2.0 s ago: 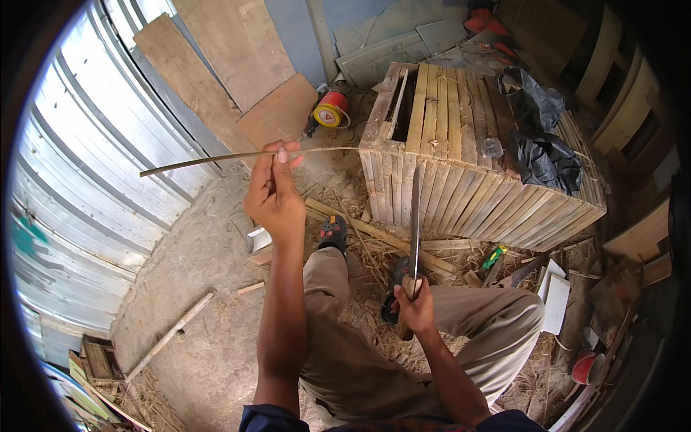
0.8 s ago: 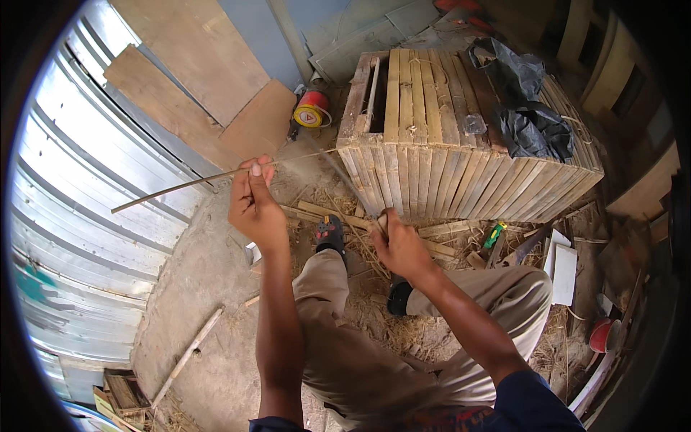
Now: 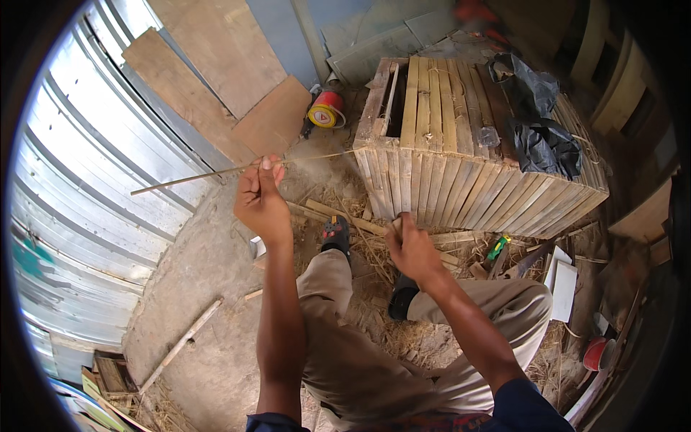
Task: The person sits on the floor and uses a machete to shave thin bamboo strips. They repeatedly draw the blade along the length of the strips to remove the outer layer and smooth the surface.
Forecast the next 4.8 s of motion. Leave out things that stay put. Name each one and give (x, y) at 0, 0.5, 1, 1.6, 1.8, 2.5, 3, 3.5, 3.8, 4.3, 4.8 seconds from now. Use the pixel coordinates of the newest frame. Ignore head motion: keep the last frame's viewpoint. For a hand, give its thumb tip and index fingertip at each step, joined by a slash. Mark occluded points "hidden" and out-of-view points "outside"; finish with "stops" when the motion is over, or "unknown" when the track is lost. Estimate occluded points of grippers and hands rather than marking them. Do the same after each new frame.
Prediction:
machete with wooden handle: (378, 202) (401, 204) (455, 212) (460, 233) (458, 232) (490, 142) (378, 257) (376, 278) (394, 255) (375, 276) (370, 269)
thin bamboo strip: (244, 167) (246, 166) (334, 177) (343, 191) (355, 173) (390, 204) (392, 236) (399, 244) (369, 296) (399, 246) (389, 243)
left hand: (261, 162)/(265, 158) (250, 161)/(256, 163) (302, 152)/(306, 155) (326, 165)/(332, 160) (363, 195)/(376, 188) (388, 236)/(394, 213) (384, 260)/(391, 239) (380, 292)/(380, 301) (360, 330)/(364, 305) (379, 297)/(384, 296) (375, 285)/(385, 270)
right hand: (388, 229)/(401, 222) (404, 228)/(416, 222) (434, 241)/(434, 240) (420, 273)/(429, 269) (416, 278)/(423, 275) (507, 212)/(515, 206) (425, 270)/(430, 253) (434, 276)/(438, 257) (445, 272)/(448, 262) (437, 278)/(437, 259) (432, 276)/(428, 257)

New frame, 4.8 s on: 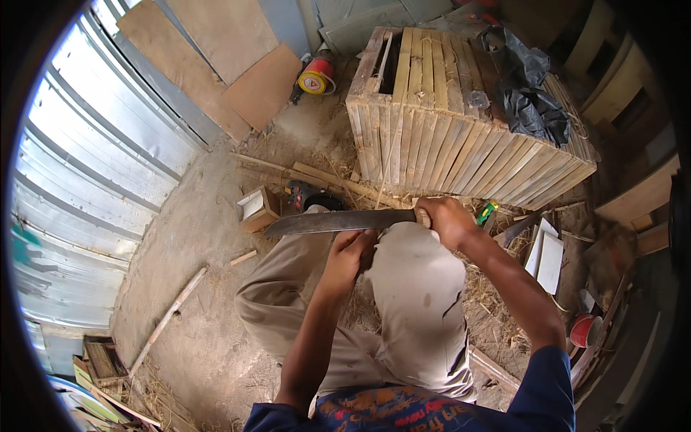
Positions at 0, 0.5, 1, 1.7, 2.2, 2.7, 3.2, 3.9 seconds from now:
machete with wooden handle: (361, 220) (373, 212) (391, 198) (380, 105) (376, 70) (389, 63) (352, 92) (463, 83)
thin bamboo strip: (381, 192) (367, 242) (365, 256) (353, 199) (337, 213) (271, 187) (245, 140) (277, 47)
left hand: (367, 234)/(377, 219) (362, 269)/(373, 260) (354, 291)/(365, 279) (350, 241)/(351, 227) (310, 268)/(312, 262) (211, 262)/(217, 255) (182, 146)/(205, 124) (255, 23)/(266, 23)
right hand: (423, 228)/(419, 209) (429, 233)/(429, 218) (434, 228)/(440, 220) (377, 155)/(387, 156) (374, 123)/(379, 118) (354, 99)/(357, 98) (337, 119)/(337, 123) (458, 101)/(455, 106)

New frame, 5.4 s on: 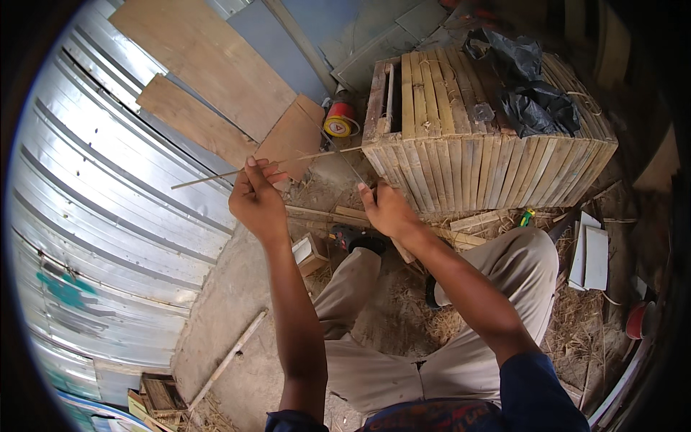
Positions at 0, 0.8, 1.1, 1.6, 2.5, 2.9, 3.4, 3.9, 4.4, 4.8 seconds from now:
machete with wooden handle: (360, 179) (429, 146) (440, 159) (382, 158) (356, 148) (345, 147) (341, 153) (352, 148) (333, 154) (331, 154)
thin bamboo strip: (270, 164) (269, 141) (293, 126) (279, 124) (264, 166) (266, 164) (270, 173) (271, 170) (268, 170) (273, 174)
left hand: (251, 158)/(269, 163) (252, 128)/(266, 135) (284, 114)/(292, 120) (256, 117)/(284, 105) (295, 155)/(303, 155) (279, 159)/(283, 160) (289, 162)/(295, 162) (293, 158)/(299, 159) (295, 158)/(300, 159) (300, 159)/(302, 158)
right hand: (362, 187)/(375, 193) (425, 176)/(433, 174) (437, 187)/(446, 189) (380, 185)/(394, 183) (372, 178)/(385, 174) (362, 177)/(375, 170) (360, 183)/(373, 178) (366, 175)/(378, 168) (358, 183)/(370, 176) (356, 183)/(369, 177)

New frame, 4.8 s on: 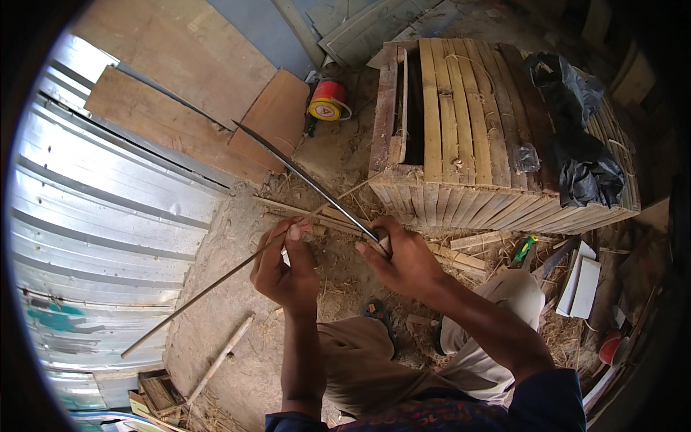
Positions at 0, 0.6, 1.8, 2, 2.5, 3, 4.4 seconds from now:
machete with wooden handle: (329, 199) (309, 224) (379, 210) (372, 211) (364, 218) (367, 219) (336, 246)
thin bamboo strip: (256, 254) (268, 276) (253, 242) (250, 241) (244, 231) stops
left hand: (291, 227)/(294, 224) (301, 244)/(300, 237) (278, 226)/(287, 225) (280, 224)/(289, 220) (279, 214)/(287, 218) (273, 219)/(283, 222) (272, 218)/(281, 223)
right hand: (365, 249)/(379, 231) (354, 269)/(366, 247) (409, 247)/(424, 239) (403, 254)/(420, 243) (393, 255)/(410, 250) (392, 256)/(406, 252) (385, 275)/(403, 273)

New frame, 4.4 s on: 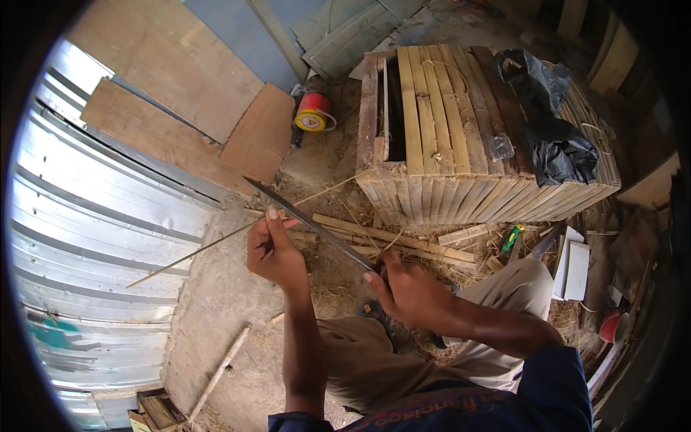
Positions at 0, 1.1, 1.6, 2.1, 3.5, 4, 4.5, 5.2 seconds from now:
machete with wooden handle: (330, 238) (397, 218) (366, 224) (355, 220) (381, 228) (401, 219) (404, 211) (377, 225)
thin bamboo strip: (246, 226) (254, 241) (247, 222) (244, 212) (247, 225) stops
left hand: (270, 213)/(278, 218) (288, 217)/(292, 216) (268, 213)/(275, 210) (265, 206)/(277, 208) (272, 215)/(279, 213) stops
right hand: (378, 260)/(394, 260) (398, 257)/(409, 257) (404, 248)/(417, 248) (387, 262)/(397, 256) (398, 256)/(411, 259) (409, 251)/(421, 253) (408, 248)/(421, 254) (409, 245)/(418, 247)

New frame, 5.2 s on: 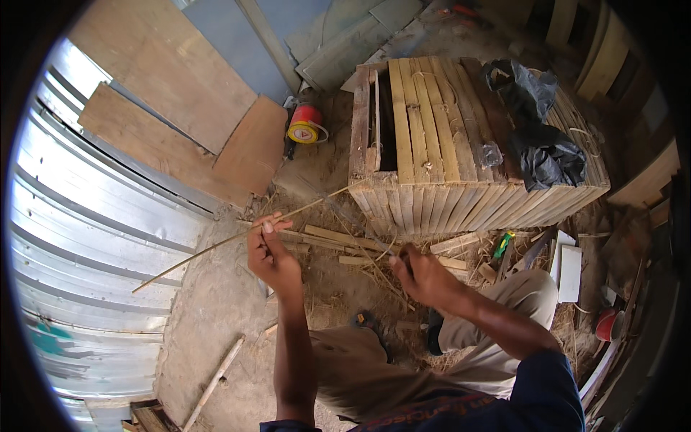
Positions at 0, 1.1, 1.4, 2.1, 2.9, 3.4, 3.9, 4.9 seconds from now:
machete with wooden handle: (369, 233) (396, 215) (397, 218) (381, 226) (397, 222) (405, 183) (495, 139) (506, 138)
thin bamboo strip: (244, 231) (246, 231) (243, 229) (243, 238) (247, 233) (262, 208) (348, 187) (374, 192)
left hand: (267, 224)/(278, 223) (264, 224)/(276, 222) (264, 221)/(276, 224) (268, 228)/(279, 231) (267, 225)/(277, 228) (224, 232)/(228, 220) (281, 207)/(287, 194) (302, 211)/(315, 207)
right hand: (401, 252)/(410, 255) (405, 254)/(418, 257) (408, 242)/(421, 246) (395, 262)/(408, 263) (411, 245)/(425, 250) (402, 220)/(406, 224) (450, 163)/(462, 151) (477, 156)/(479, 149)

